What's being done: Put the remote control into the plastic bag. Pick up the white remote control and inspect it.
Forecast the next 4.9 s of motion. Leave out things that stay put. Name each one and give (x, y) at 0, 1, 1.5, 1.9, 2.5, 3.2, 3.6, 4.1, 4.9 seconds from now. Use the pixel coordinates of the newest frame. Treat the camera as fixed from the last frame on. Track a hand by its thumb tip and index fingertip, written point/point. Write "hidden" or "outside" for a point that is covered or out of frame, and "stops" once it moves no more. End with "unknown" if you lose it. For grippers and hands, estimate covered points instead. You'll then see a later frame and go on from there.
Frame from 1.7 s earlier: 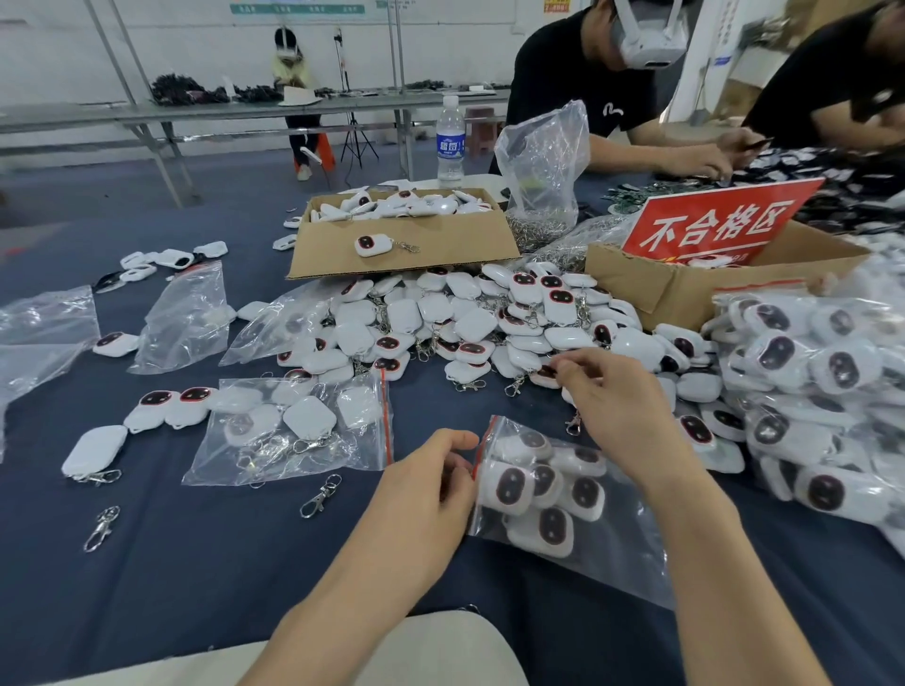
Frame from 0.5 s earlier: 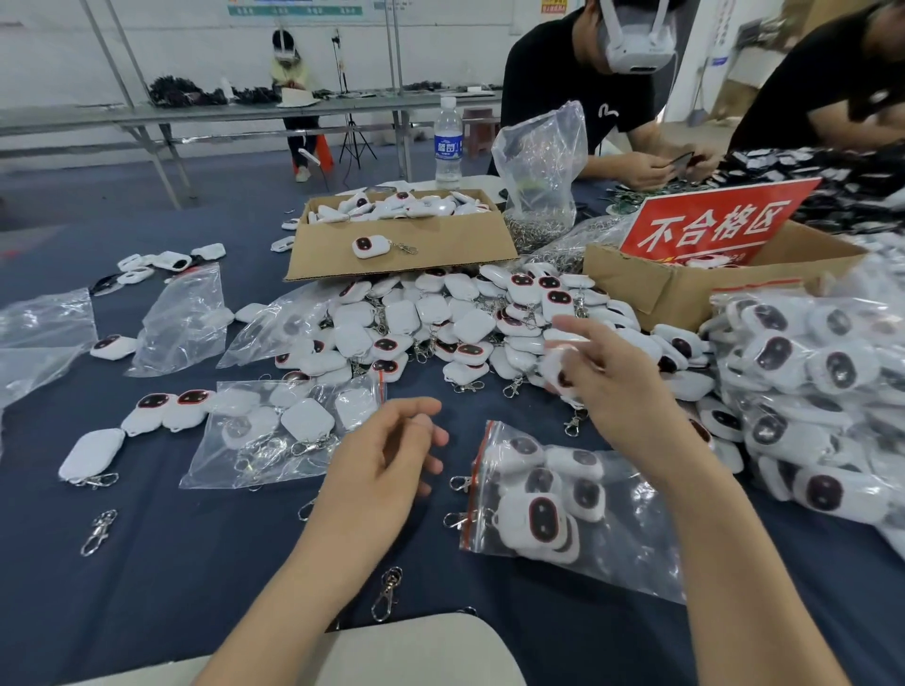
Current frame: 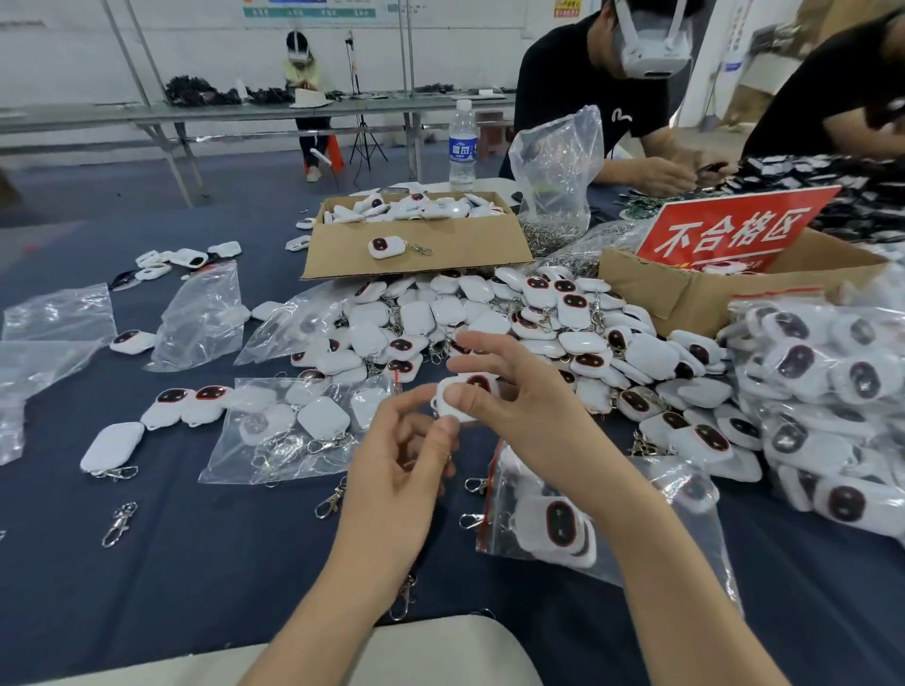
white key fob remote: (467, 395) (426, 415) (435, 401) (429, 408) (430, 408) (394, 420) (402, 406) (485, 488) (525, 478)
left hand: (449, 416)/(446, 390) (415, 400)/(428, 413) (436, 406)/(444, 380) (436, 420)/(439, 404) (425, 416)/(438, 388) (415, 430)/(405, 411) (399, 413)/(409, 375) (467, 470)/(485, 452) (428, 447)/(463, 427)
right hand: (441, 383)/(450, 335) (436, 397)/(423, 365) (444, 385)/(435, 359) (443, 395)/(431, 368) (445, 412)/(435, 390) (415, 426)/(402, 401) (457, 395)/(441, 390) (501, 428)/(483, 414) (546, 371)/(542, 352)

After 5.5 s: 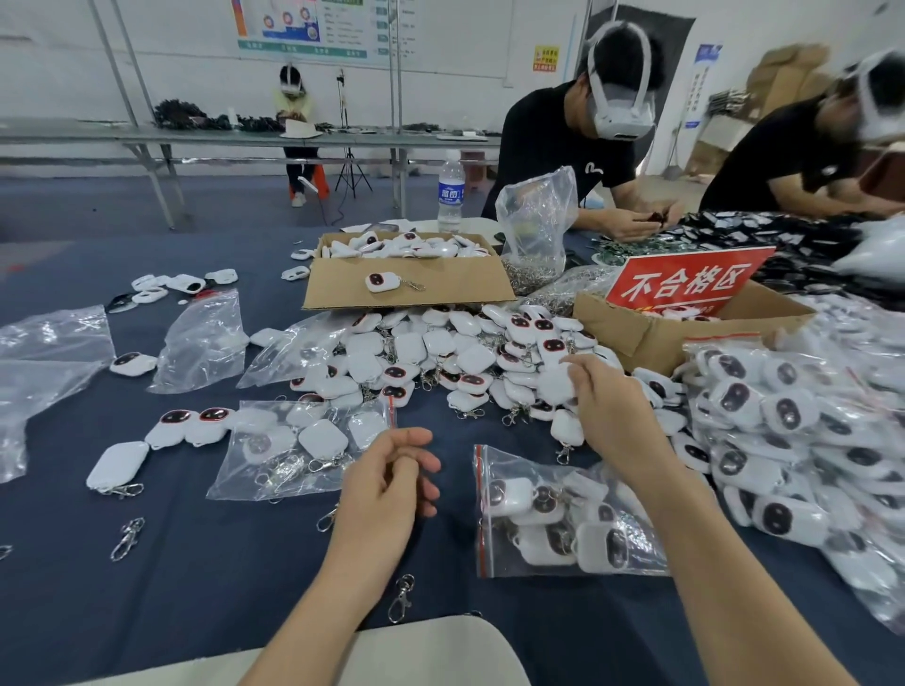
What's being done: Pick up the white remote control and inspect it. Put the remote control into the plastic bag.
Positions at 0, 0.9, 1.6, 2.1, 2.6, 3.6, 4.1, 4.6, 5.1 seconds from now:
white key fob remote: (557, 383) (422, 439) (432, 429) (431, 428) (406, 446) (375, 439) (483, 512) (495, 503) (490, 500)
left hand: (401, 463)/(429, 443) (420, 432)/(430, 421) (437, 450)/(436, 405) (435, 446)/(427, 422) (403, 457)/(403, 450) (385, 437)/(396, 418) (472, 498)/(481, 484) (484, 482)/(487, 474) (515, 496)/(508, 466)
right hand: (575, 364)/(555, 366) (430, 431)/(424, 413) (443, 421)/(439, 411) (443, 432)/(438, 410) (423, 453)/(412, 423) (429, 451)/(409, 437) (493, 461)/(481, 445) (502, 444)/(498, 435) (525, 422)/(515, 422)

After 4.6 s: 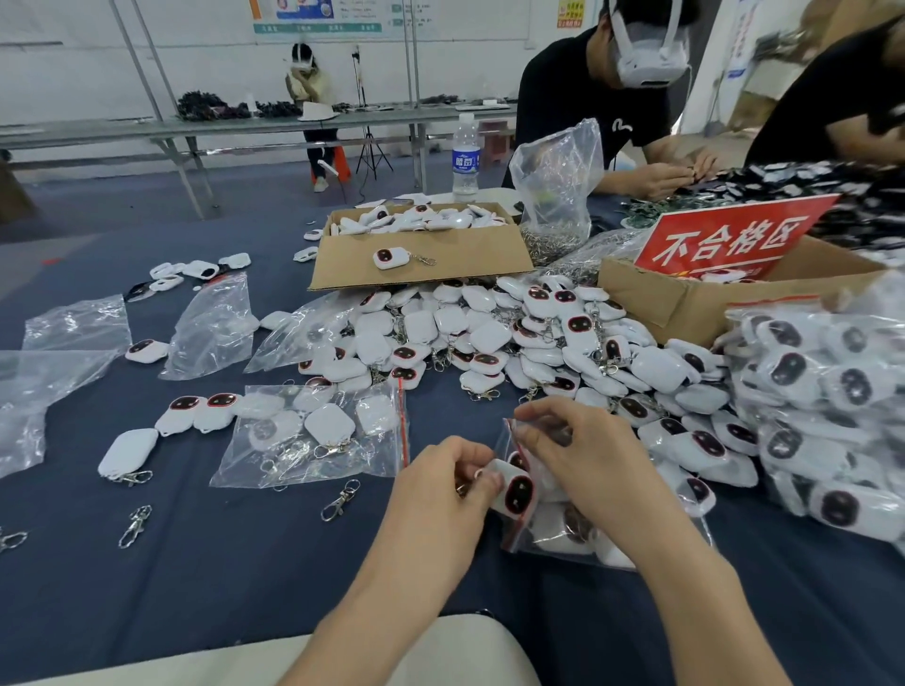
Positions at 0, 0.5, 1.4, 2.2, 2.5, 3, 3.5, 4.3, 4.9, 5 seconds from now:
white key fob remote: (509, 489) (503, 486) (512, 469) hidden hidden hidden hidden hidden hidden hidden
white key fob remote: (481, 380) (481, 380) (491, 380) (441, 438) (431, 441) (445, 429) (447, 430) (394, 447) (471, 467) (483, 476)
left hand: (496, 467)/(498, 458) (530, 483)/(521, 450) (487, 350)/(481, 388) (449, 437)/(449, 432) (437, 435)/(434, 438) (449, 443)/(451, 413) (448, 443)/(449, 421) (414, 466)/(413, 429) (453, 462)/(467, 452) (469, 467)/(486, 460)
right hand: (516, 426)/(512, 416) (541, 401)/(530, 401) (548, 395)/(529, 389) (446, 422)/(425, 414) (440, 429)/(424, 406) (458, 417)/(447, 400) (459, 426)/(445, 403) (419, 463)/(403, 443) (525, 435)/(522, 422) (520, 437)/(514, 427)

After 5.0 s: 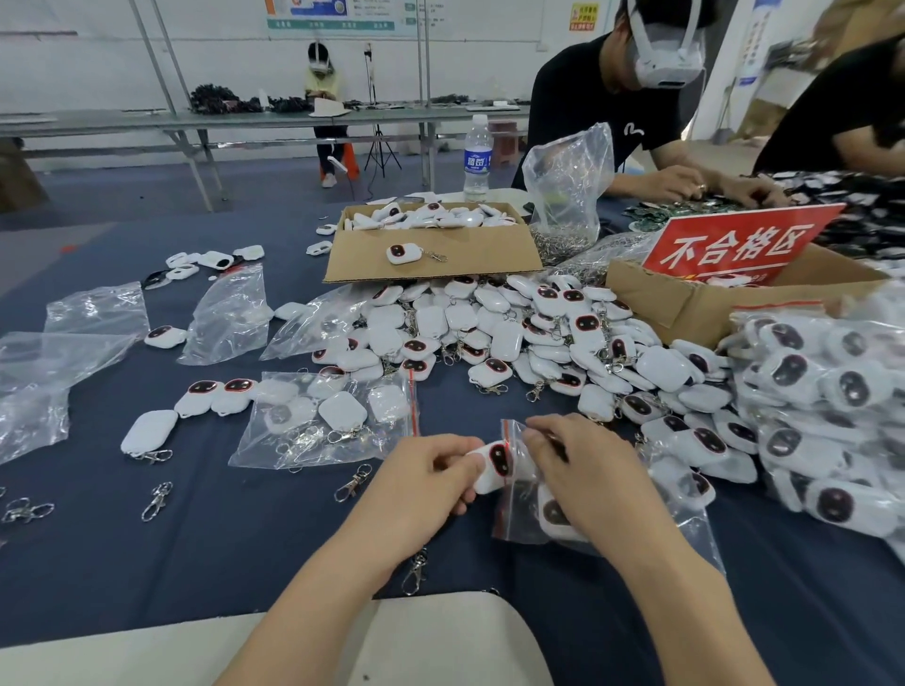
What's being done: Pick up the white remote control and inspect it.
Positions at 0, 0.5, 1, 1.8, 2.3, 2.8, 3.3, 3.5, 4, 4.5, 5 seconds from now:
clear zip bag with red seal: (601, 498) (602, 491) (606, 496) (619, 500) (619, 500) (619, 500) (619, 500) (619, 500) (619, 500) (619, 500) (612, 493)
white key fob remote: (489, 372) (489, 372) (489, 372) (482, 365) (456, 423) (460, 418) (462, 420) (462, 419) (435, 435) (464, 415) (505, 499)
left hand: (478, 455)/(494, 448) (503, 458)/(508, 422) (440, 442)/(474, 406) (501, 365)/(499, 351) (465, 429)/(463, 414) (465, 438)/(460, 398) (472, 438)/(461, 394) (473, 440)/(461, 397) (449, 440)/(444, 424) (458, 434)/(456, 401) (492, 474)/(491, 467)
right hand: (527, 427)/(522, 419) (524, 431)/(508, 424) (513, 431)/(502, 418) (545, 393)/(529, 368) (465, 412)/(457, 400) (467, 403)/(457, 406) (476, 409)/(463, 402) (475, 408)/(465, 400) (442, 445)/(429, 419) (501, 396)/(478, 400) (509, 431)/(506, 416)

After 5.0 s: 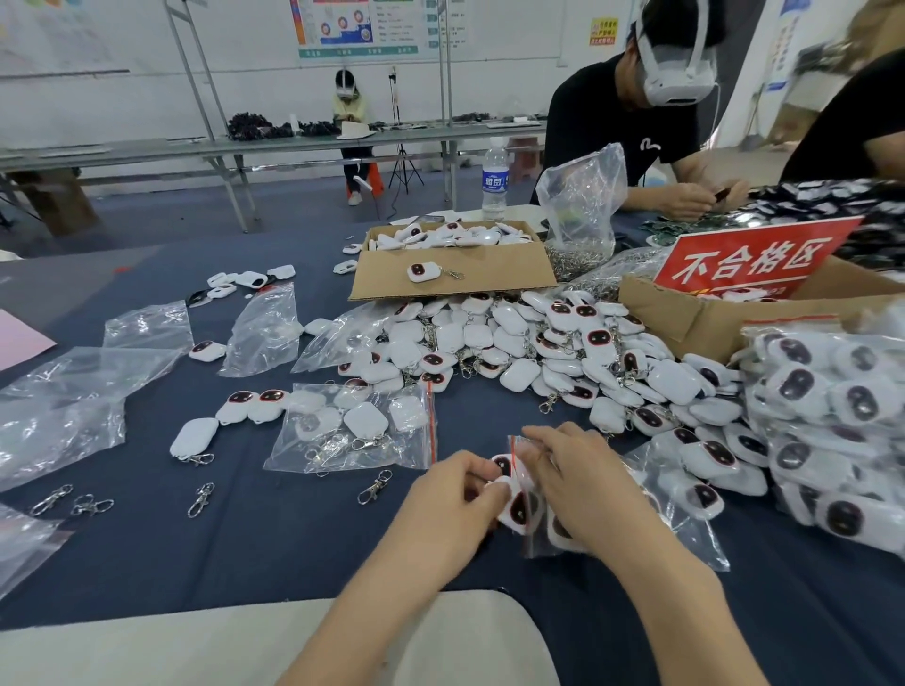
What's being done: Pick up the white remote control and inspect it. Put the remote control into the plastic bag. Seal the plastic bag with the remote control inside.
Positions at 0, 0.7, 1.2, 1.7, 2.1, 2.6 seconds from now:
clear zip bag with red seal: (619, 502) (578, 449) (448, 559) (465, 609) (467, 614) (466, 626)
white key fob remote: (518, 506) (551, 460) (453, 553) (453, 600) (454, 598) (451, 608)
left hand: (504, 482)/(503, 474) (500, 439)/(499, 399) (389, 453)/(412, 492) (447, 494)/(468, 461) (448, 485)/(461, 487) (471, 479)/(472, 485)
right hand: (520, 441)/(519, 427) (629, 329)/(608, 342) (582, 437)/(539, 449) (554, 460)/(504, 464) (493, 462)/(486, 466) (488, 469)/(479, 484)

